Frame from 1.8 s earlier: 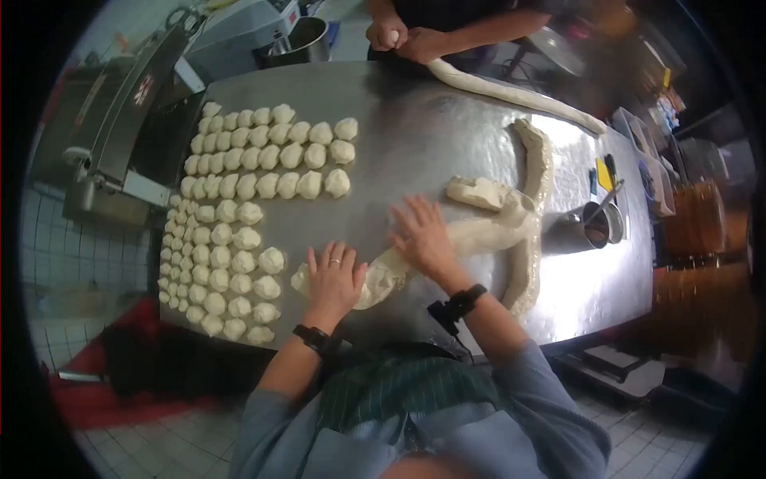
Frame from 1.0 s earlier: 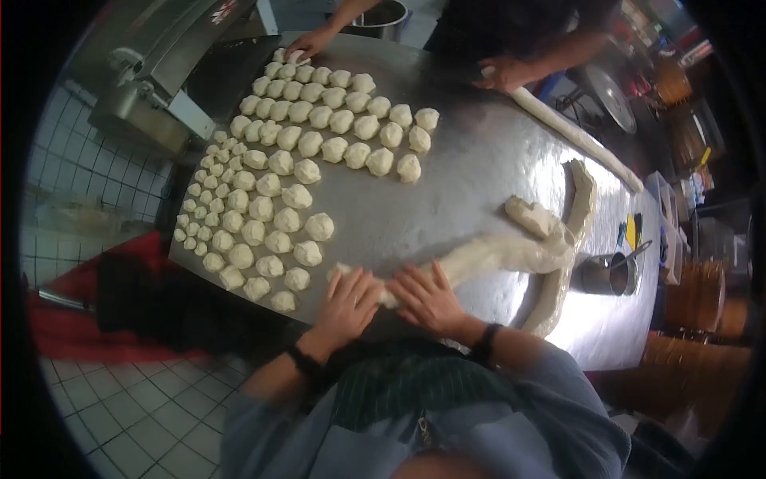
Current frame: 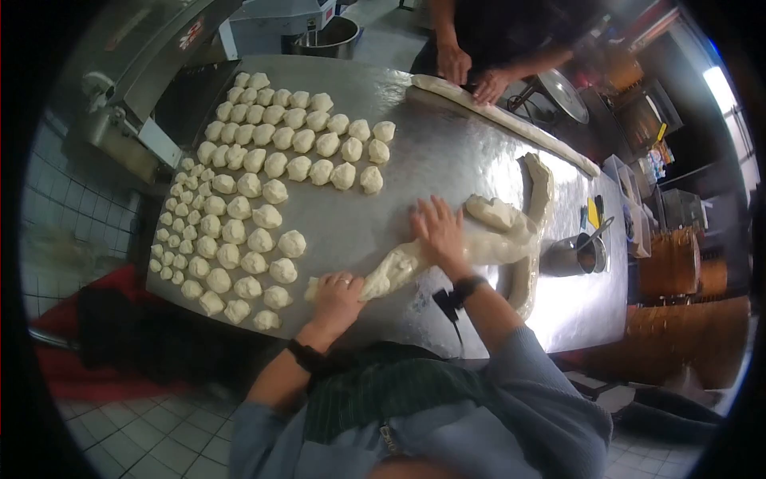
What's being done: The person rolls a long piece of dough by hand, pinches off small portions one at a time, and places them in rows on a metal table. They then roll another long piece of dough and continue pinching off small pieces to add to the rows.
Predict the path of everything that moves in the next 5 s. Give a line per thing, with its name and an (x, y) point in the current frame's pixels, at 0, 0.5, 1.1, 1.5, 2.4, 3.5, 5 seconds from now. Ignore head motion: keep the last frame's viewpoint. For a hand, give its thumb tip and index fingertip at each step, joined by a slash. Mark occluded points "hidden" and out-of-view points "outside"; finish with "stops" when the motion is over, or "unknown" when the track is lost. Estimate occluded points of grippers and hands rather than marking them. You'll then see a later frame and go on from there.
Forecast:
long thick dough rope: (425, 251) (460, 295) (432, 284) (421, 292) (393, 290) (426, 327) (408, 317)
small dough ball: hidden hidden hidden hidden hidden (345, 305) (298, 219)
left hand: (368, 306)/(363, 286) (415, 293)/(407, 271) (398, 276)/(386, 257) (359, 346)/(350, 323) (309, 329)/(302, 315) (379, 331)/(374, 311) (318, 294)/(322, 291)
right hand: (414, 226)/(419, 206) (458, 296)/(449, 276) (442, 247)/(441, 226) (413, 323)/(394, 299) (376, 303)/(360, 272) (347, 341)/(322, 307) (307, 228)/(293, 205)

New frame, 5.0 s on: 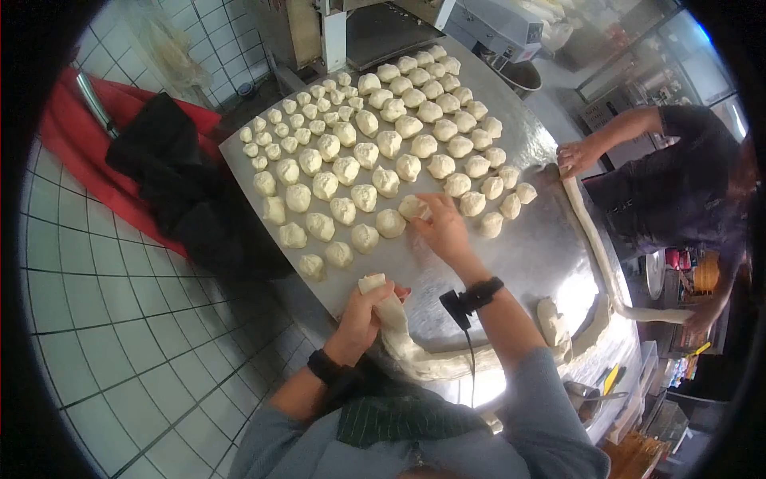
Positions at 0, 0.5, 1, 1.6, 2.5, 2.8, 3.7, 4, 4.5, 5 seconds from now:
long thick dough rope: (449, 363) (452, 365) (466, 362) (459, 363) (461, 377) (439, 378) (471, 376) (471, 375) (459, 362) (476, 370)
small dough ball: hidden (411, 288) (454, 219) (434, 190) stops
small dough ball: hidden hidden hidden hidden (383, 291) (343, 290) (333, 292) stops
small dough ball: hidden hidden hidden hidden hidden hidden (404, 318) (394, 300) (361, 285) (363, 283)
left hand: (389, 286)/(392, 285) (421, 311)/(416, 275) (440, 338)/(441, 327) (394, 299)/(396, 303) (413, 356)/(414, 340) (381, 346)/(382, 346) (427, 352)/(426, 319) (418, 360)/(420, 344) (386, 342)/(388, 331) (420, 319)/(404, 280)
right hand: (417, 222)/(420, 193) (401, 309)/(402, 274) (446, 227)/(459, 206) (437, 205)/(442, 180) (373, 316)/(379, 286) (345, 303)/(338, 277) (397, 341)/(399, 310) (385, 319)/(386, 284) (363, 300)/(357, 270) (405, 338)/(400, 298)

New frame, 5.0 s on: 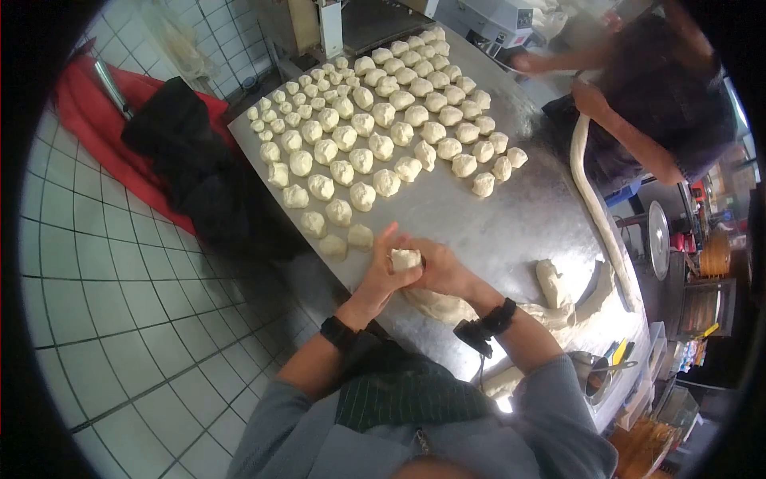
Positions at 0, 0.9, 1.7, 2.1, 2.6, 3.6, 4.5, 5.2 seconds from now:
long thick dough rope: (473, 316) (468, 306) (501, 313) (491, 316) (474, 308) (510, 310) (501, 307) (515, 312)
small dough ball: (406, 260) (381, 221) stops
small dough ball: hidden hidden (437, 256) (416, 236) (398, 208) stops
small dough ball: hidden hidden hidden hidden hidden (441, 236) (422, 195) (422, 195)
small dough ball: hidden hidden hidden hidden hidden hidden (436, 250) (459, 193)
left hand: (414, 262)/(398, 229) (390, 260)/(396, 265) (458, 292)/(456, 252) (435, 315)/(436, 303) (394, 278)/(394, 272) (457, 291)/(458, 276) (449, 253)/(443, 235) (462, 312)/(465, 298)
right hand: (400, 283)/(394, 244) (392, 236)/(391, 202) (431, 275)/(439, 242) (404, 251)/(405, 225) (400, 219)/(397, 193) (430, 250)/(435, 224) (436, 279)/(429, 241) (448, 208)/(454, 188)

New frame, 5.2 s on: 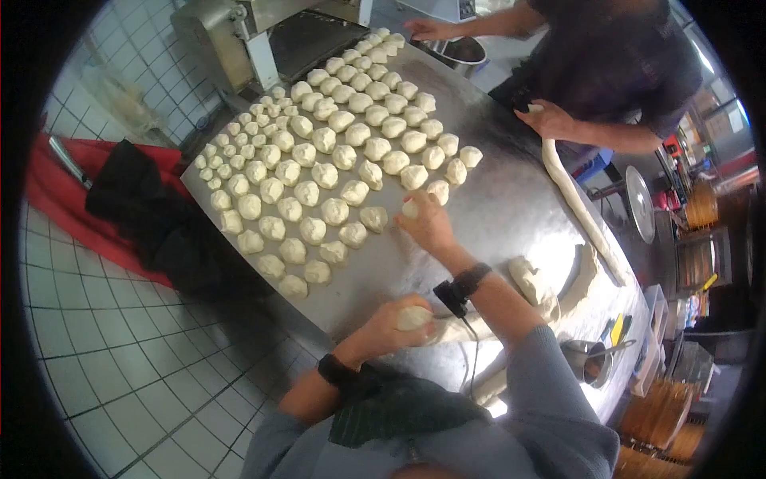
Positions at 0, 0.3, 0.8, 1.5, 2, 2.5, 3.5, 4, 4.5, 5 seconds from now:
long thick dough rope: (485, 326) (465, 324) (491, 329) (478, 331) (477, 322) (468, 334) (435, 350) (450, 368) (434, 353) (459, 348)
small dough ball: (410, 208) (387, 195) stops
small dough ball: hidden hidden hidden hidden hidden hidden (358, 316) (354, 282) (319, 309) (319, 309)
left hand: (428, 334)/(429, 320) (387, 303)/(384, 296) (381, 286)/(384, 296) (402, 322)/(403, 298) (379, 309)/(380, 284) (332, 327)/(335, 316) (373, 338)/(365, 301) (400, 379)/(396, 365) (349, 342)/(353, 333) (394, 327)/(389, 287)
right hand: (401, 226)/(403, 205) (387, 206)/(387, 181) (437, 344)/(443, 313) (413, 331)/(416, 306) (397, 304)/(402, 274) (391, 327)/(391, 301) (354, 341)/(352, 311) (347, 292)/(347, 268) (333, 322)/(318, 291) (383, 329)/(380, 293)

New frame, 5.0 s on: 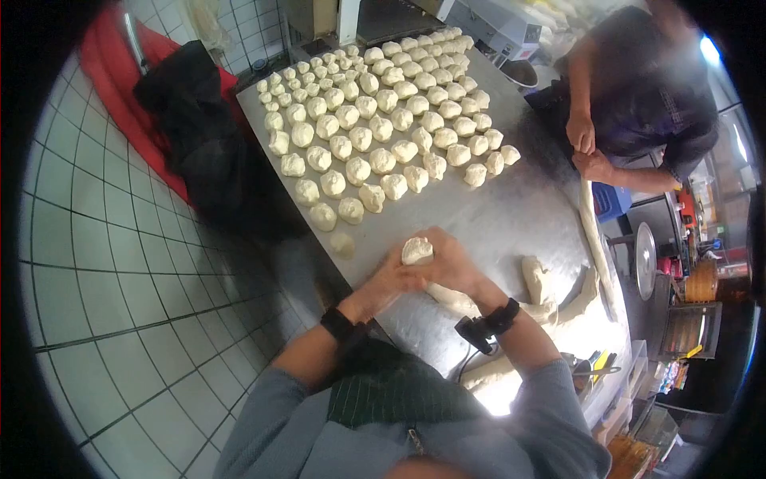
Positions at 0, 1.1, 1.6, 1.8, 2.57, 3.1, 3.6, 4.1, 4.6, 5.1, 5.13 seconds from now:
long thick dough rope: (473, 309) (468, 307) (498, 314) (536, 319) (483, 277) (462, 270) (459, 322) (449, 324) (457, 320) (447, 324) (445, 323)
small dough ball: (416, 250) (370, 236) stops
small dough ball: hidden hidden hidden hidden hidden hidden hidden (419, 256) (413, 259) (408, 214) (401, 215)
left hand: (419, 269)/(419, 236) (394, 277)/(398, 277) (430, 261)/(431, 264) (453, 273)/(442, 274) (427, 260)/(423, 262) (367, 238)/(370, 236) (425, 256)/(427, 251) (427, 265)/(424, 225) (420, 293)/(427, 279) (399, 283)/(393, 287) (395, 278)/(390, 283)
right hand: (405, 272)/(411, 238) (431, 263)/(435, 227) (527, 278)/(545, 260) (594, 283)/(602, 274) (478, 252)/(490, 234) (482, 240)/(494, 228) (458, 306)/(472, 283) (406, 263)/(417, 238) (395, 274)/(401, 250) (403, 227)/(406, 200) (399, 229)/(402, 202)

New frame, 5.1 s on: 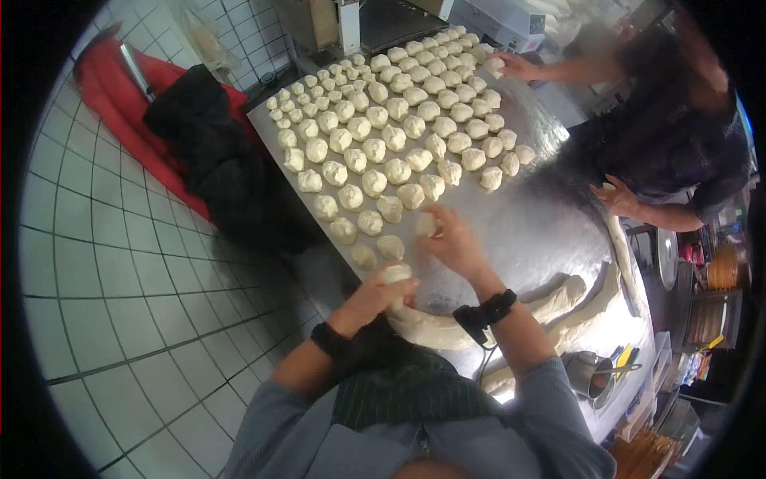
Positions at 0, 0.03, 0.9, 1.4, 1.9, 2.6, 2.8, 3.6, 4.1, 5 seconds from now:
long thick dough rope: (467, 332) (466, 331) (492, 322) (486, 322) (496, 322) (518, 316) (493, 315) (524, 311) (535, 307) (532, 306)
small dough ball: hidden hidden (435, 258) (439, 210) (436, 218) stops
small dough ball: hidden hidden hidden hidden (431, 250) (470, 201) (468, 199) (462, 206) stops
small dough ball: hidden hidden hidden hidden hidden hidden hidden (468, 244) (495, 190) (509, 198)
left hand: (419, 294)/(414, 298) (415, 289)/(411, 294) (442, 296)/(446, 268) (424, 279)/(422, 278) (440, 250)/(444, 237) (459, 300)/(466, 284) (422, 262)/(423, 262) (468, 256)/(463, 224) (478, 294)/(476, 287) (469, 242)/(474, 239)
right hand: (421, 238)/(423, 211) (418, 239)/(419, 212) (421, 278)/(430, 246) (437, 222)/(439, 197) (440, 281)/(439, 245) (453, 216)/(466, 194) (458, 207)/(464, 183) (449, 264)/(458, 235) (479, 200)/(492, 181) (468, 308)/(481, 253)

